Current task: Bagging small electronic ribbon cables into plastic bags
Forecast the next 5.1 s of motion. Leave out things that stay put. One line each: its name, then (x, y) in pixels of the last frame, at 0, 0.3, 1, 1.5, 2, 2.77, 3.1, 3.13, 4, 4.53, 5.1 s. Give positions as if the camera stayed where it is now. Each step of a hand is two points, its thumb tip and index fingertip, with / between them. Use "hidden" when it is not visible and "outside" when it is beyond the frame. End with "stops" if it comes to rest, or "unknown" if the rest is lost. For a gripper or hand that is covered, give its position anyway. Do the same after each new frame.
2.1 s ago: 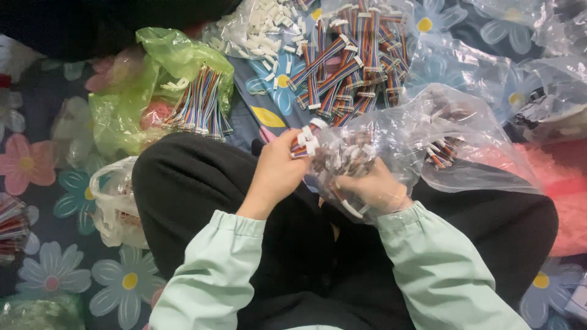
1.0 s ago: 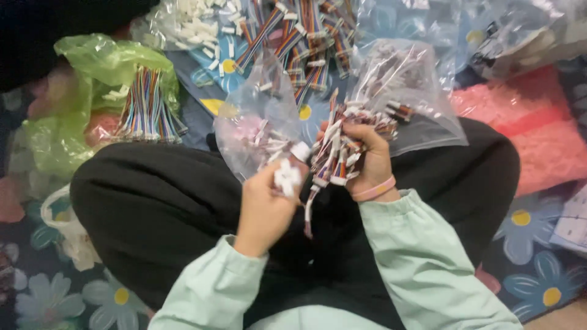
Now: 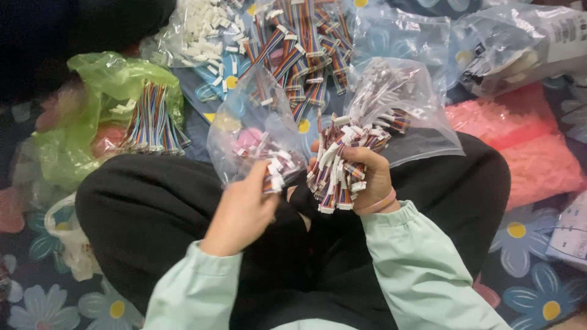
aligned bundle of ribbon cables: (273, 179) (279, 166) (285, 181) (295, 165) (287, 159) (246, 148) (300, 200) (300, 200) (286, 176) (301, 175) (332, 218)
tangled bunch of ribbon cables: (341, 165) (340, 168) (338, 175) (339, 173) (331, 162) (332, 168) (335, 165) (335, 165) (331, 171) (333, 161) (325, 158)
left hand: (276, 198)/(274, 171) (284, 179)/(286, 133) (299, 175)/(302, 159) (314, 177)/(296, 178) (308, 172)/(297, 161) (284, 160)/(272, 146) (310, 197)/(321, 175) (311, 196)/(324, 175) (306, 190)/(299, 173) (314, 187)/(307, 175) (334, 196)/(333, 200)
right hand: (348, 148)/(317, 142) (349, 152)/(322, 140) (341, 167)/(317, 154) (333, 171)/(320, 160) (324, 167)/(317, 158) (330, 161)/(320, 148) (331, 156)/(311, 147) (331, 155)/(311, 148) (325, 164)/(319, 154) (327, 159)/(318, 151) (322, 152)/(309, 157)

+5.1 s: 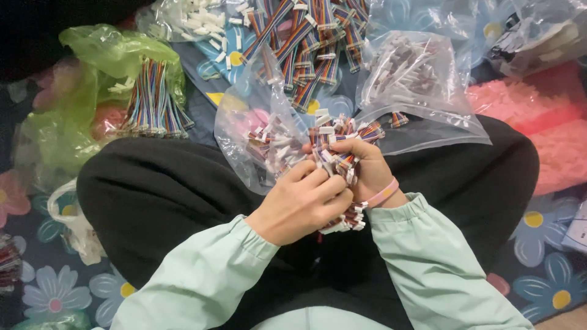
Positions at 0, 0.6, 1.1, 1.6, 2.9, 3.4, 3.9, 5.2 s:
aligned bundle of ribbon cables: (344, 215) (305, 146) (288, 138) (294, 153) (290, 130) (304, 137) (283, 136) (281, 149)
tangled bunch of ribbon cables: (338, 147) (345, 152) (336, 153) (342, 152) (337, 157) (339, 166) (331, 173) (342, 157)
left hand: (347, 192)/(346, 195) (320, 159)/(305, 142) (308, 157)/(298, 144) (307, 177)/(304, 144) (315, 149)/(300, 128) (318, 163)/(311, 128) (312, 159)/(292, 136) (316, 170)/(304, 142)
right hand: (334, 141)/(320, 145) (337, 156)/(331, 144) (336, 154)/(328, 139) (343, 150)/(334, 138) (326, 167)/(315, 152) (327, 167)/(316, 154) (328, 157)/(322, 148) (326, 162)/(318, 151)

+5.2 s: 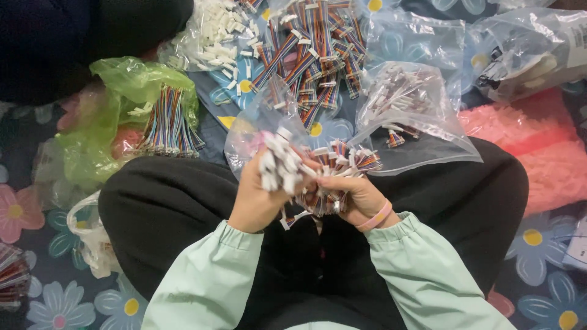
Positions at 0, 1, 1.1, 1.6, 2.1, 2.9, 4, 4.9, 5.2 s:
aligned bundle of ribbon cables: (282, 165) (306, 184) (310, 186) (295, 167) (295, 163) (289, 157) (244, 145) (267, 162) (260, 175)
tangled bunch of ribbon cables: (338, 174) (351, 169) (351, 169) (354, 167) (343, 169) (337, 176) (345, 167) (337, 209) (321, 222)
left hand: (313, 184)/(303, 159) (298, 170)/(307, 160) (297, 171)/(307, 159) (304, 183)/(295, 158) (329, 185)/(308, 155) (325, 173)/(305, 153) (286, 151)/(261, 136) (297, 173)/(274, 147) (291, 186)/(257, 150)
right hand: (323, 179)/(316, 169) (325, 181)/(324, 153) (327, 174)/(328, 152) (319, 173)/(346, 121) (309, 181)/(317, 147) (314, 195)/(316, 179) (316, 168)/(311, 159) (326, 222)/(318, 210) (311, 264)/(331, 239)

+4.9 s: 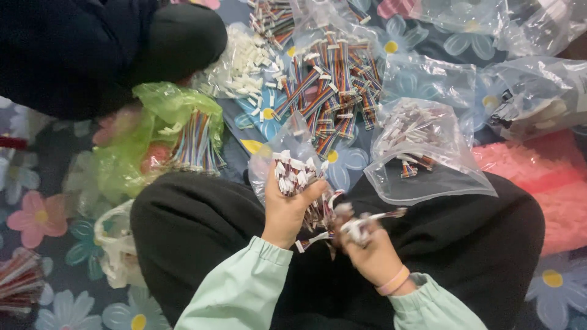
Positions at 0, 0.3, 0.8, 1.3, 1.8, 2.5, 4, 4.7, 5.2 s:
clear zip bag filled with cables: (422, 151) (422, 151) (422, 151) (418, 160) (444, 158) (413, 151) (413, 154) (418, 150) (419, 148)
aligned bundle of ribbon cables: (295, 176) (289, 187) (391, 273) (373, 211) (352, 206) (342, 214) (385, 199) (373, 161) (368, 160)
tangled bunch of ribbon cables: (353, 227) (336, 235) (330, 262) stops
left hand: (322, 187)/(302, 163) (317, 198)/(289, 164) (414, 274)/(408, 241) (392, 202)/(386, 191) (383, 213)/(358, 179) (370, 228)/(351, 169) (402, 199)/(392, 185) (373, 162)/(373, 162) (373, 189)/(360, 176)
right hand: (343, 238)/(336, 226) (327, 277)/(347, 255) (449, 205)/(486, 172) (456, 164)/(463, 151) (404, 202)/(402, 199) (395, 146)/(396, 151) (441, 169)/(440, 152) (409, 182)/(405, 167) (414, 178)/(406, 162)

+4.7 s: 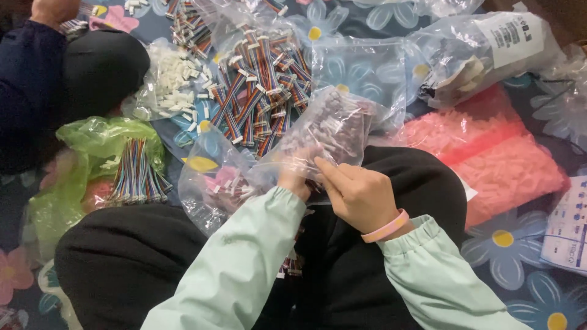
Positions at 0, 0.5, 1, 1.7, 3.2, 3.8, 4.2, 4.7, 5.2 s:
clear zip bag filled with cables: (326, 139) (323, 138) (336, 135) (338, 124) stops
aligned bundle of ribbon cables: (316, 151) (315, 150) (341, 141) stops
left hand: (316, 152)/(317, 152) (324, 179)/(311, 167) (327, 131)/(329, 119) (331, 125)/(330, 130) (344, 134)/(326, 139) (332, 122)/(331, 127) (328, 122)/(327, 125) (334, 121)/(344, 111) (340, 128)/(339, 127)
right hand: (324, 173)/(317, 159) (325, 169)/(314, 154) (328, 165)/(316, 150) (328, 163)/(317, 146) (327, 163)/(315, 149) (324, 164)/(312, 149) (324, 166)/(312, 151) (326, 170)/(318, 150) (326, 168)/(318, 147)

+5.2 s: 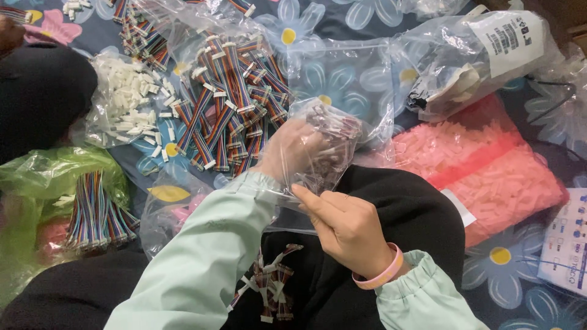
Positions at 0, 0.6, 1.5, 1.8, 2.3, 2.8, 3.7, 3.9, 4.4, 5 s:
clear zip bag filled with cables: (314, 154) (320, 159) (306, 175) stops
aligned bundle of ribbon cables: (326, 158) (323, 175) (304, 188) stops
tangled bunch of ribbon cables: (271, 284) (271, 284) (271, 284) (265, 284) (274, 278) (285, 278) (277, 282) (284, 276) (275, 277) (275, 285)
small bunch of ribbon cables: hidden hidden hidden hidden hidden hidden (191, 214) (250, 257) (165, 269) (196, 268)
left hand: (322, 145)/(321, 145) (309, 201)/(311, 176) (233, 284)/(222, 294) (255, 250)/(242, 265) (255, 253)/(251, 264) (283, 218)/(273, 218) (203, 209)/(226, 212) (268, 263)/(264, 242) (174, 244)/(200, 256) (212, 236)/(223, 239)
right hand: (306, 208)/(294, 188) (350, 167)/(349, 147) (314, 220)/(321, 195) (261, 288)/(248, 264) (274, 283)/(266, 261) (277, 280)/(270, 261) (295, 236)/(293, 238) (305, 222)/(302, 226) (261, 282)/(254, 258) (262, 252)/(257, 244)

